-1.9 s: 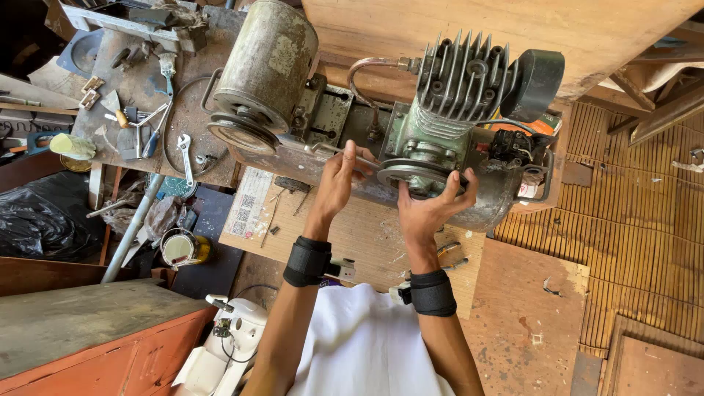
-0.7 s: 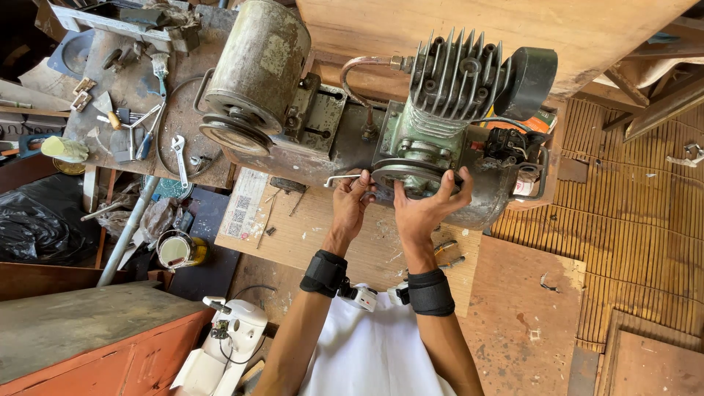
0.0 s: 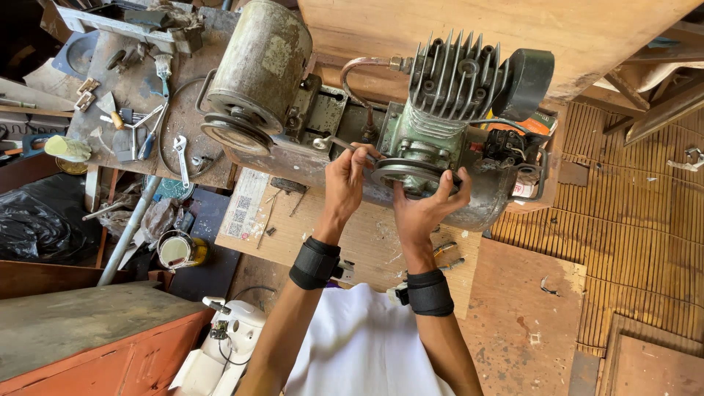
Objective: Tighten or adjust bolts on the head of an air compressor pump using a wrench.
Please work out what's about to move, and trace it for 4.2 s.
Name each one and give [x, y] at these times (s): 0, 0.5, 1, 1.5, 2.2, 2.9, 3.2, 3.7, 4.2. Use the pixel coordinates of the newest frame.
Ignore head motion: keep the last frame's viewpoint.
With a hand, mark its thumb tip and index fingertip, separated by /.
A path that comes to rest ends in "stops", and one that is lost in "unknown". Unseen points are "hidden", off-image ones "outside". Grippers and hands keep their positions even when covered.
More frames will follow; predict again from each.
silver offset ring wrench: [352, 148] [390, 142] [349, 153] [351, 168] [351, 164] [372, 141] [379, 139] [347, 154] [348, 169]
left hand: [364, 148]/[376, 155] [404, 141]/[394, 152] [347, 144]/[371, 159] [363, 173]/[367, 169] [367, 169]/[368, 164] [384, 150]/[386, 151] [391, 151]/[390, 154] [354, 153]/[374, 162] [354, 167]/[362, 167]

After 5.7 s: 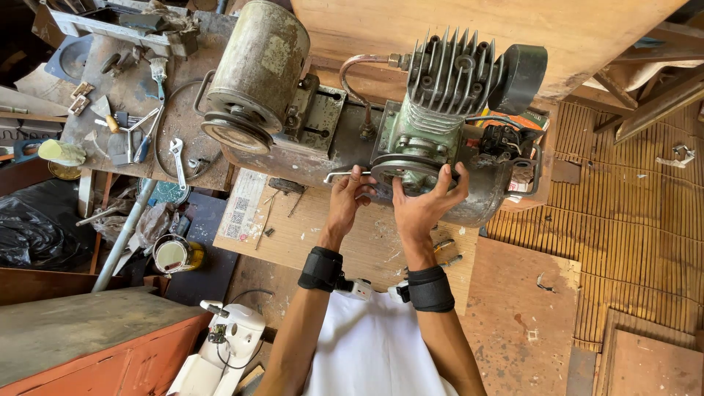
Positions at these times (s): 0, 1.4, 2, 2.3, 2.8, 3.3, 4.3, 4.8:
silver offset ring wrench: [356, 174] [385, 137] [343, 158] [349, 165] [349, 166] [349, 164] [389, 142] [382, 146]
left hand: [355, 168]/[367, 177] [393, 141]/[395, 149] [344, 154]/[358, 159] [348, 160]/[360, 177] [347, 161]/[361, 163] [351, 164]/[363, 163] [401, 145]/[401, 146] [394, 151]/[397, 150]
right hand: [398, 174]/[448, 167] [397, 172]/[449, 167] [393, 175]/[446, 166] [394, 174]/[447, 165] [397, 173]/[446, 166] [403, 169]/[449, 162] [405, 180]/[452, 168] [396, 210]/[403, 192]

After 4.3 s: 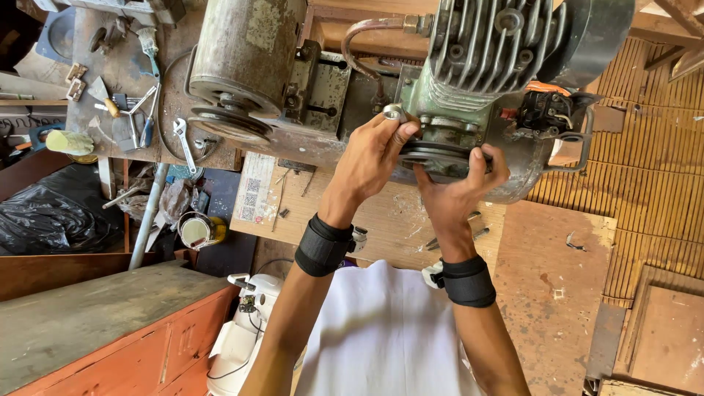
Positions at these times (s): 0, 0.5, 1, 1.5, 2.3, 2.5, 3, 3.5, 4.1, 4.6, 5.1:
silver offset ring wrench: [398, 122] [390, 127] [384, 126] [351, 139] [355, 146] [361, 151] [360, 150] [357, 140] [373, 123] [353, 137] [360, 148]
left hand: [413, 127]/[413, 124] [405, 134]/[409, 129] [400, 134]/[403, 131] [350, 135]/[374, 138] [350, 142]/[375, 145] [354, 146]/[378, 146] [365, 149]/[375, 143] [371, 144]/[378, 140] [395, 132]/[399, 130] [359, 136]/[380, 142] [358, 143]/[378, 145]
right hand: [420, 159]/[477, 150] [409, 193]/[418, 173] [383, 187]/[418, 157] [389, 189]/[418, 153] stops

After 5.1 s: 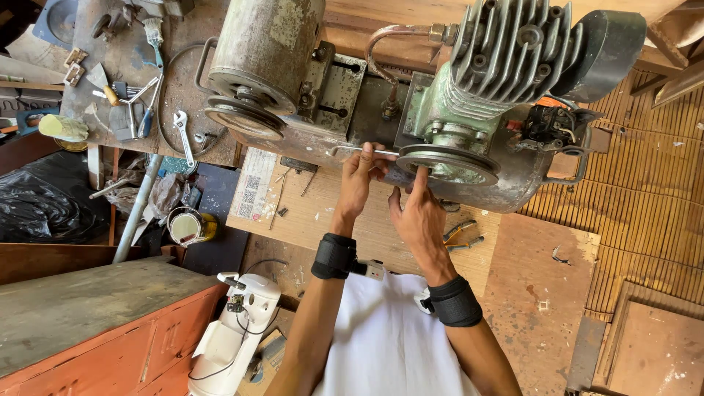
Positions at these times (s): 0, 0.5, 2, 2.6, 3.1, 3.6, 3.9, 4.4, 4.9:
silver offset ring wrench: [367, 151] [371, 157] [419, 129] [367, 132] [365, 148] [373, 157] [371, 156] [361, 140] [413, 131]
left hand: [366, 145]/[385, 149] [366, 155]/[374, 155] [432, 134]/[431, 127] [356, 125]/[379, 133] [348, 139]/[367, 144] [359, 151]/[377, 156] [354, 151]/[373, 151] [357, 135]/[375, 136] [427, 132]/[432, 124]

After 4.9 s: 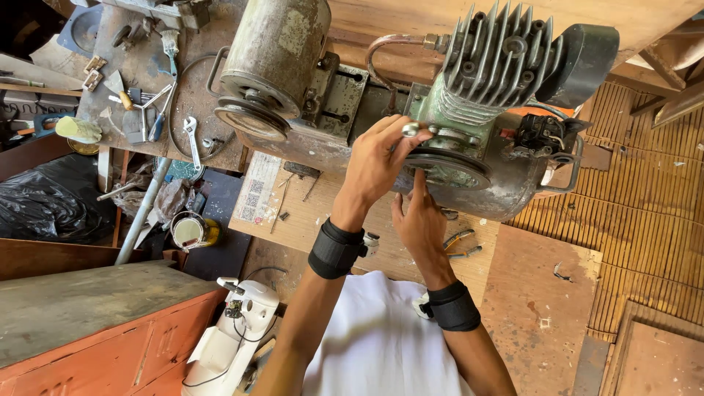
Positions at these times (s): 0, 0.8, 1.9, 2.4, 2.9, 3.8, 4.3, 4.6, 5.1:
silver offset ring wrench: [409, 135] [429, 134] [364, 139] [361, 150] [365, 158] [357, 148] [376, 129] [391, 126] [363, 131]
left hand: [422, 136]/[427, 129] [438, 135]/[438, 132] [343, 129]/[369, 139] [334, 139]/[360, 149] [347, 150]/[366, 154] [352, 146]/[364, 142] [381, 129]/[391, 129] [401, 132]/[406, 135] [354, 125]/[373, 129]

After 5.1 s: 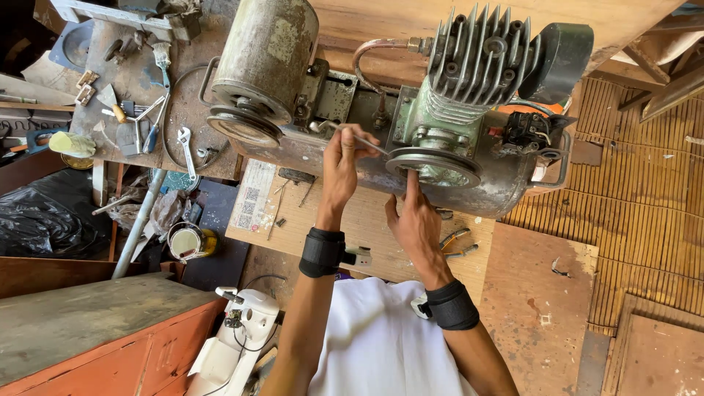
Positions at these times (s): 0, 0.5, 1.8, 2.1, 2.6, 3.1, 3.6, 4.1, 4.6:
silver offset ring wrench: [355, 136] [355, 156] [364, 135] [385, 124] [423, 124] [357, 137] [358, 153] [360, 154] [353, 141]
left hand: [346, 131]/[365, 134] [340, 153]/[360, 152] [363, 132]/[376, 133] [393, 127]/[397, 126] [428, 129]/[413, 130] [350, 136]/[372, 141] [342, 147]/[368, 151] [356, 147]/[376, 153] [355, 138]/[368, 138]

